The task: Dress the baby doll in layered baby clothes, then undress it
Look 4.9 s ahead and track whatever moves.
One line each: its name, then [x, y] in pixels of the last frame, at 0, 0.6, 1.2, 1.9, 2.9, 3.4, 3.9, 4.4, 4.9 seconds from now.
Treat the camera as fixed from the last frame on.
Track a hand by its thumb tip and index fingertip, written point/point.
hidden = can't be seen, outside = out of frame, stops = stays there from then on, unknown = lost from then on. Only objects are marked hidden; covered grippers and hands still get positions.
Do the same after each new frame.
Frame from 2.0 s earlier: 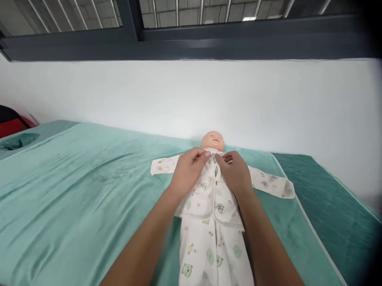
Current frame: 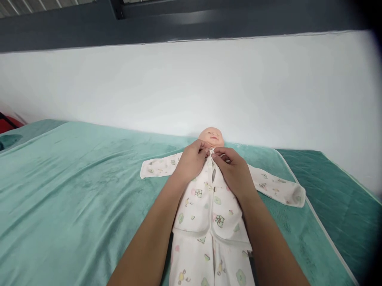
white printed button-up baby shirt: [211, 196] [212, 197] [214, 197] [208, 193] [210, 195] [209, 196] [209, 197] [209, 198] [210, 185]
left hand: [208, 149]/[212, 151] [210, 156]/[211, 146] [204, 157]/[214, 154] [202, 162]/[210, 153] [208, 168]/[209, 168] [207, 169]/[209, 171] [207, 169]/[212, 174] [207, 171]/[211, 175] [209, 193]/[212, 199]
right hand: [215, 154]/[213, 152] [212, 158]/[214, 154] [220, 159]/[216, 158] [213, 168]/[210, 158] [219, 172]/[218, 174] [216, 170]/[215, 168] [211, 175]/[213, 169] [210, 178]/[212, 167] [216, 198]/[222, 206]

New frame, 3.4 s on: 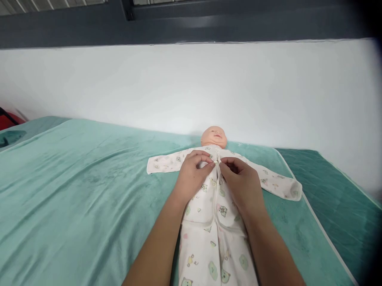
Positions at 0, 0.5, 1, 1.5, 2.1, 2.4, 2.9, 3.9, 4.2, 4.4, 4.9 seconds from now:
white printed button-up baby shirt: [214, 188] [215, 189] [214, 190] [216, 178] [223, 186] [220, 185] [219, 187] [217, 186] stops
left hand: [213, 163]/[215, 166] [213, 164]/[218, 168] [212, 166]/[216, 169] [215, 185]/[218, 190] [222, 175]/[222, 180] [221, 176]/[221, 180] [222, 177]/[221, 184] [215, 181]/[217, 178] [212, 174]/[222, 174] [210, 172]/[217, 175] [210, 174]/[219, 177]
right hand: [221, 164]/[220, 163] [216, 169]/[218, 164] [215, 172]/[217, 163] [221, 190]/[227, 197] [232, 180]/[231, 182] [227, 180]/[227, 180] [221, 185]/[220, 179] [222, 181]/[219, 178] [223, 181]/[219, 178] [222, 182]/[219, 182] [220, 184]/[218, 185]

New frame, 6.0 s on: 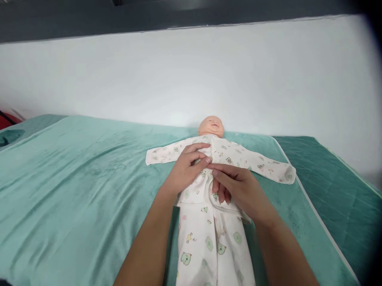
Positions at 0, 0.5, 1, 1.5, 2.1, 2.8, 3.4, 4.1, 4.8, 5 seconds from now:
left hand: [210, 158]/[212, 166] [214, 167]/[212, 171] [214, 168]/[212, 173] [212, 162]/[212, 164] [187, 225]/[196, 227] [149, 166]/[151, 153] [137, 161]/[141, 151] [145, 157]/[145, 153] [143, 158]/[146, 154] [142, 159]/[146, 154]
right hand: [213, 170]/[205, 166] [210, 205]/[209, 190] [217, 202]/[212, 208] [214, 207]/[220, 218] [225, 175]/[230, 155] [289, 177]/[298, 169] [294, 178]/[291, 166] [293, 178]/[291, 169] [290, 179]/[287, 168] [293, 181]/[287, 168]

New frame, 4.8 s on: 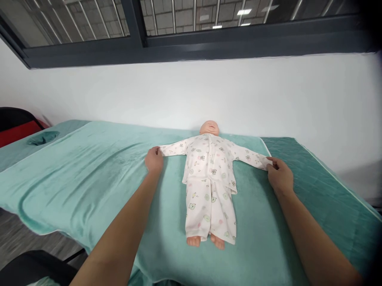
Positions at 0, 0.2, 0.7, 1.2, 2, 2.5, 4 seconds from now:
white baby pants with green prints: [211, 209] [211, 209] [211, 209] [211, 209] [207, 201] [207, 202] [212, 200]
left hand: [158, 150]/[160, 148] [157, 151]/[159, 148] [157, 153]/[160, 150] [164, 181]/[166, 176] [188, 242]/[190, 226] [182, 242]/[184, 230] [218, 226]/[218, 228]
right hand: [269, 166]/[267, 158] [271, 166]/[267, 158] [272, 165]/[271, 159] [270, 165]/[268, 161] [204, 245]/[201, 239] [208, 247]/[201, 246] [229, 232]/[238, 244]

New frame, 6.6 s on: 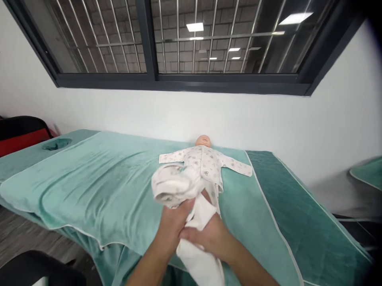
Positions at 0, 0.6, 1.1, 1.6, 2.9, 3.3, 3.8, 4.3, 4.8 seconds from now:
cream baby garment with teal and orange prints: [188, 208] [275, 210] [268, 199] stops
left hand: [194, 198]/[195, 188] [187, 172]/[189, 168] [201, 146]/[204, 143] [201, 147]/[204, 145] [201, 147]/[203, 145] [201, 147]/[205, 144] [202, 147]/[205, 148] [202, 148]/[204, 150] [204, 150]/[205, 151]
right hand: [182, 233]/[193, 180] [269, 204]/[269, 191] [208, 148]/[205, 145] [207, 148]/[204, 147] [207, 148]/[204, 145] [206, 148]/[202, 146] [208, 148]/[208, 147] [209, 150]/[207, 150] [210, 150]/[207, 151]

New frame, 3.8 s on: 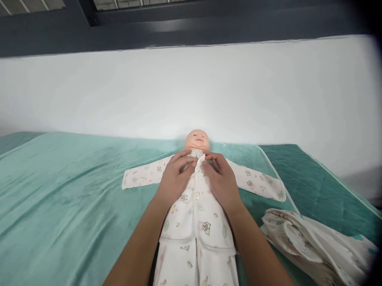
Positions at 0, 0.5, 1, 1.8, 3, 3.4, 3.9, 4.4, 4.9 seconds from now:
white printed button-up baby shirt: [197, 197] [197, 197] [197, 197] [198, 197] [198, 198] [198, 197] [198, 197] [198, 192] [197, 188]
left hand: [194, 163]/[200, 162] [195, 166]/[198, 169] [199, 169]/[201, 171] [195, 188]/[196, 190] [197, 199]/[198, 203] [199, 199]/[197, 201] [198, 200]/[200, 202] [138, 172]/[136, 175] [171, 173]/[174, 167]
right hand: [206, 163]/[205, 160] [209, 168]/[204, 168] [209, 167]/[204, 172] [209, 177]/[204, 177] [203, 197]/[203, 200] [200, 198]/[201, 201] [198, 196]/[201, 199] [245, 171]/[231, 176] [219, 180]/[220, 171]

